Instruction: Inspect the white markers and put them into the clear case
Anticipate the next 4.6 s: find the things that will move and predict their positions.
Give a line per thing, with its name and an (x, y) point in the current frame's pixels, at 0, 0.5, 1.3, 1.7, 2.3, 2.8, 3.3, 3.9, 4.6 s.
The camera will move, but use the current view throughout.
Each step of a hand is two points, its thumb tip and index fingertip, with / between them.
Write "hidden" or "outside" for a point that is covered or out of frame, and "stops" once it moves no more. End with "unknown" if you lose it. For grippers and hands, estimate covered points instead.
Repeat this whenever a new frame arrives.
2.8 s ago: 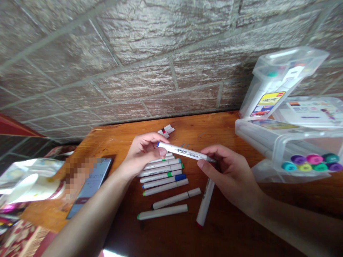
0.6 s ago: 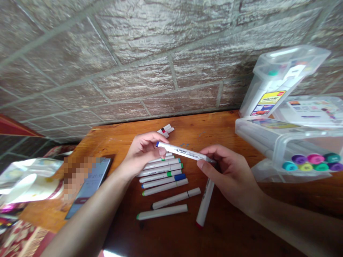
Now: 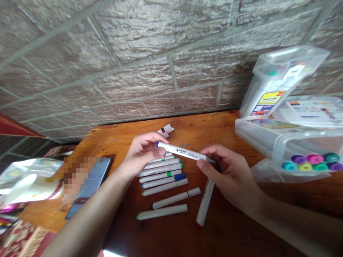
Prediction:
white marker with blue end: (184, 152) (184, 152) (184, 152) (184, 152) (184, 152) (182, 153) (182, 160) (183, 165) (191, 182)
left hand: (168, 152)/(169, 145) (168, 152)/(169, 144) (168, 151)/(169, 144) (168, 152)/(169, 144) (168, 152)/(168, 144) (167, 153)/(168, 144) (179, 167)/(179, 154) (187, 180)/(178, 165) (197, 193)/(194, 177)
right hand: (198, 161)/(198, 159) (197, 160)/(198, 158) (197, 160)/(198, 158) (198, 161)/(198, 159) (197, 161)/(198, 159) (197, 163)/(197, 161) (192, 167)/(192, 162) (192, 168)/(190, 162) (192, 172)/(189, 167)

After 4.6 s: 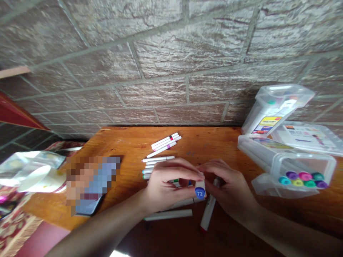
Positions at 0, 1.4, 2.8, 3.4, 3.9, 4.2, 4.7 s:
white marker with blue end: (200, 187) (196, 183) (195, 179) stops
left hand: (206, 196)/(205, 182) (206, 192)/(204, 178) (205, 190)/(203, 177) stops

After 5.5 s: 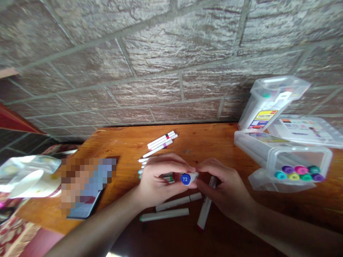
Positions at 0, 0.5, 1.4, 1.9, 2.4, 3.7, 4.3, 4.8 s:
white marker with blue end: (190, 178) (190, 178) (190, 178) (183, 164) (193, 165) (203, 173) (200, 177) (204, 173)
left hand: (198, 188)/(196, 175) (198, 188)/(196, 175) (198, 188)/(197, 175) (186, 169)/(185, 161) (182, 169)/(179, 160) (191, 176)/(193, 168) (197, 187)/(197, 179) (199, 192)/(198, 186)
right hand: (194, 178)/(192, 176) (194, 178)/(192, 176) (195, 179)/(193, 177) (194, 179)/(193, 176) (202, 175)/(203, 169) (198, 179)/(198, 172) (197, 184)/(198, 181) (197, 183)/(200, 184)

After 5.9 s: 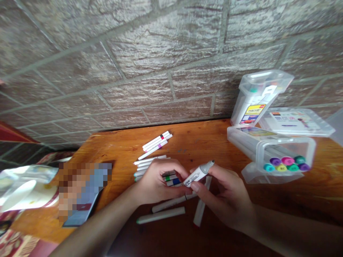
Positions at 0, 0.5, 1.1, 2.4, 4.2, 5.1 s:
white marker with blue end: (198, 174) (197, 175) (194, 169) (197, 167) outside (295, 164)
left hand: (191, 192)/(187, 184) (188, 183)/(187, 177) (183, 171)/(184, 166) (181, 173)/(183, 162) (256, 169)/(245, 136) (274, 176)/(274, 139)
right hand: (193, 184)/(192, 185) (195, 182)/(193, 177) (196, 177)/(193, 167) (207, 175)/(204, 166) outside (327, 172)/(291, 164)

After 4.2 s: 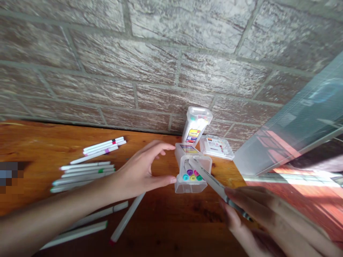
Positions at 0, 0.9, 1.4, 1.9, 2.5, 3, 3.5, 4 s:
white marker with blue end: (213, 183) (196, 174) (195, 171) (192, 169) (190, 164) stops
left hand: (176, 178)/(176, 150) (189, 184)/(193, 155) (189, 185)/(193, 156) (188, 184)/(193, 155) (189, 184)/(194, 156) (169, 181)/(175, 149) (142, 184)/(131, 188) (146, 192)/(128, 194)
right hand: (231, 207)/(225, 200) (203, 179)/(193, 174) (202, 176)/(193, 173) (198, 174)/(190, 165) (204, 179)/(196, 169) (181, 211)/(178, 213) (175, 226)/(174, 231) (169, 231)/(176, 236)

